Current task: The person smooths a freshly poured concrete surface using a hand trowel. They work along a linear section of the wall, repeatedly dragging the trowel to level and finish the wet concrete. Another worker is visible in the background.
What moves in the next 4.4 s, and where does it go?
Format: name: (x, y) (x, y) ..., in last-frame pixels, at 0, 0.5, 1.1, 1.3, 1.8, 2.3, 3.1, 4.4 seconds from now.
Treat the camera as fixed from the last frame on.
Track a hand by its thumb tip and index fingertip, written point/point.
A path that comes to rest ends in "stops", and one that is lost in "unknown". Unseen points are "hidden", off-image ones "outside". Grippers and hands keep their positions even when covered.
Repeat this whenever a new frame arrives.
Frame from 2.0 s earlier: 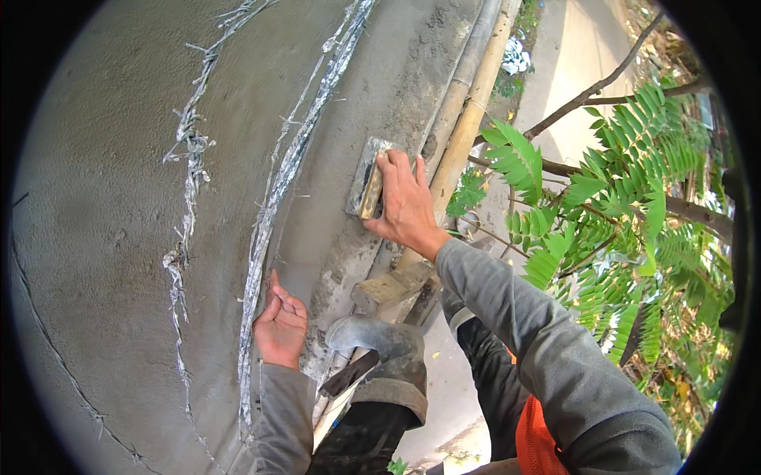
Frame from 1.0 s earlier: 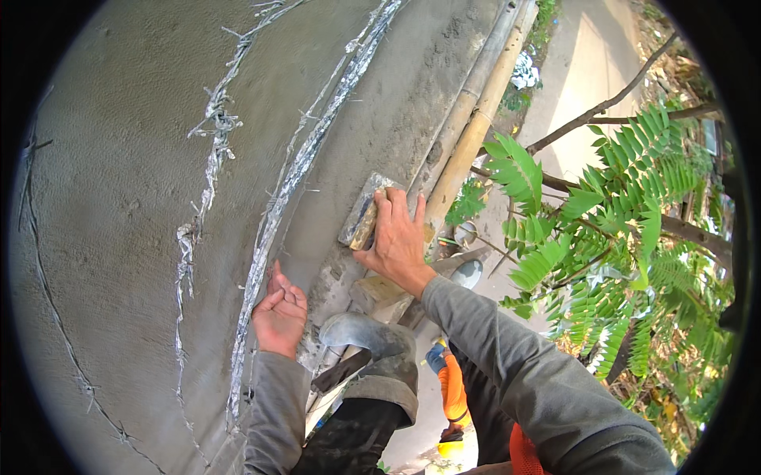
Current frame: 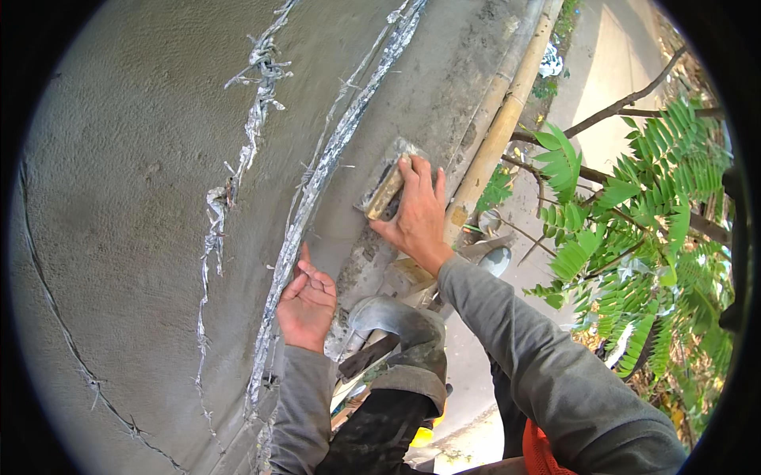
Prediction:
wooden-handled hand trowel: (388, 183) (394, 132) (392, 96) (425, 114) (445, 60) (454, 41) (470, 57) (458, 86)
right hand: (373, 220)/(399, 162) (379, 174)/(411, 116) (387, 135)/(417, 79) (407, 138)/(439, 82) (427, 86)/(460, 38) (444, 68)/(465, 20) (461, 80)/(479, 32) (453, 122)/(470, 68)

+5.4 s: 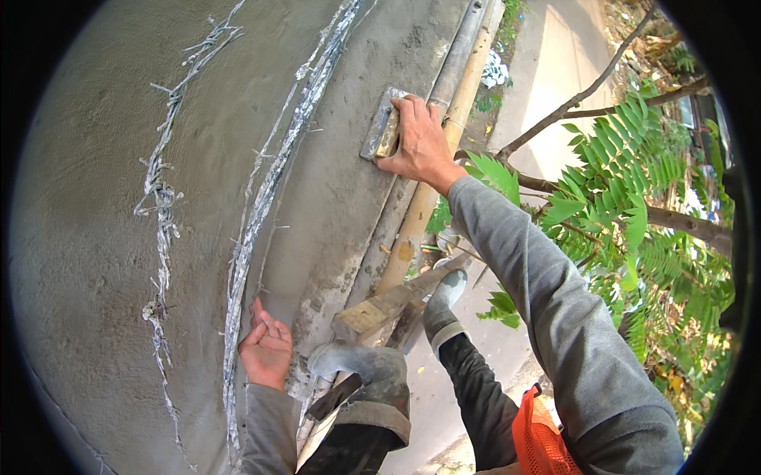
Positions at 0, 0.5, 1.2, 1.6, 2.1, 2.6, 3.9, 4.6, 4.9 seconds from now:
wooden-handled hand trowel: (386, 127) (387, 143) (379, 128) (381, 121) (389, 108) (339, 121) (270, 284) (296, 262) (300, 265)
left hand: (259, 325)/(249, 304) (259, 325)/(250, 304) (260, 323)/(251, 303) (260, 321)/(254, 300) (254, 321)/(249, 302) (253, 332)/(242, 308) (255, 343)/(246, 306) (255, 338)/(250, 304) (254, 333)/(250, 301)
right hand: (381, 161)/(399, 102) (381, 172)/(392, 113) (380, 171)/(390, 113) (376, 161)/(392, 105) (388, 140)/(392, 80) (336, 162)/(349, 93) (269, 323)/(262, 279) (291, 292)/(298, 257) (298, 302)/(301, 265)

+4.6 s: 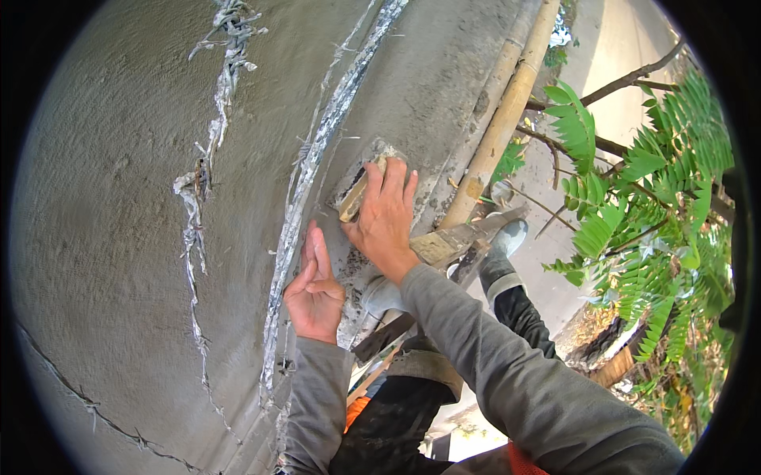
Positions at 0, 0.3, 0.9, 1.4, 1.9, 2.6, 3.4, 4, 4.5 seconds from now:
wooden-handled hand trowel: (361, 183) (366, 187) (370, 209) (377, 201) (375, 203) (375, 208) (375, 232) (381, 210) (382, 205)
left hand: (308, 264)/(304, 228) (307, 259)/(305, 224) (317, 261)/(326, 248) (342, 335)/(338, 335) (328, 334)/(337, 340) (335, 334)/(340, 344) (357, 317)/(359, 326) (363, 306)/(360, 305) (345, 303)/(343, 296)
right hand: (353, 215)/(364, 178) (359, 228)/(368, 186) (368, 249)/(368, 215) (365, 244)/(354, 212) (357, 249)/(354, 225) (360, 258)/(360, 238) (369, 239)/(367, 212) (375, 207)/(374, 178) (365, 224)/(372, 170)

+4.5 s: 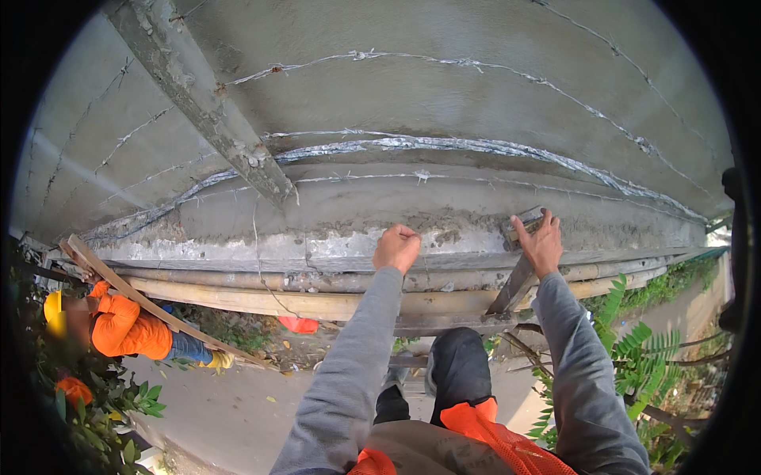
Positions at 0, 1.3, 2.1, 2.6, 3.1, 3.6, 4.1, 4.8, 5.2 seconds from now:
wooden-handled hand trowel: (527, 227) (511, 220) (441, 210) (439, 224) (449, 243) (446, 217) (448, 218) (444, 215) (445, 211)
left hand: (418, 234)/(411, 232) (391, 187)/(382, 171) (393, 192)/(385, 169) unknown
right hand: (514, 220)/(545, 211) (517, 235)/(525, 209) (452, 218)/(446, 202) (453, 228)/(446, 213) (467, 249)/(460, 235) (462, 226)/(456, 213) (464, 227)/(456, 212) (456, 225)/(451, 210) (460, 219)/(450, 204)

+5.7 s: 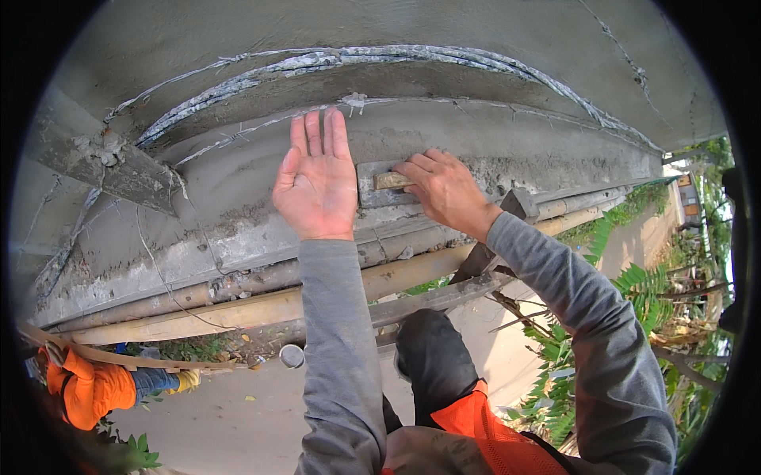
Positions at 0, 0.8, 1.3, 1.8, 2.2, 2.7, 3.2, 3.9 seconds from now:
wooden-handled hand trowel: (391, 182) (382, 194) (356, 200) (364, 195) (370, 194) (379, 192) (437, 142) (431, 167)
right hand: (408, 184)/(393, 164) (402, 195)/(386, 179) (392, 198)/(375, 184) (402, 197)/(389, 185) (408, 195)/(392, 178) (418, 195)/(405, 179) (460, 157)/(451, 138) (457, 178)/(443, 163)

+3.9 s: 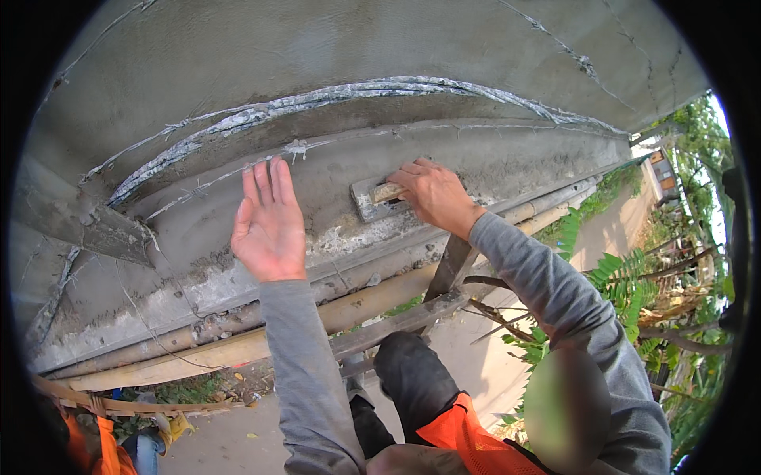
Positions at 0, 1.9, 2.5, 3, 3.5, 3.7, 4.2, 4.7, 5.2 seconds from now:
wooden-handled hand trowel: (383, 195) (289, 166) (290, 165) (293, 162) (412, 142) (405, 141) (394, 144) (306, 161) (356, 152)
left hand: (246, 200)/(247, 165) (236, 198)/(237, 159) (235, 202)/(236, 162) (233, 202)/(234, 162) (238, 201)/(235, 164) (238, 202)/(235, 163) (234, 202)/(232, 164) (228, 205)/(233, 164) (239, 201)/(239, 163)
right hand: (410, 202)/(394, 189) (294, 183)/(280, 165) (291, 168)/(328, 137) (265, 177)/(338, 132) (384, 146)/(458, 134) (370, 148)/(449, 140) (363, 152)/(440, 142) (271, 179)/(354, 148) (323, 159)/(404, 147)

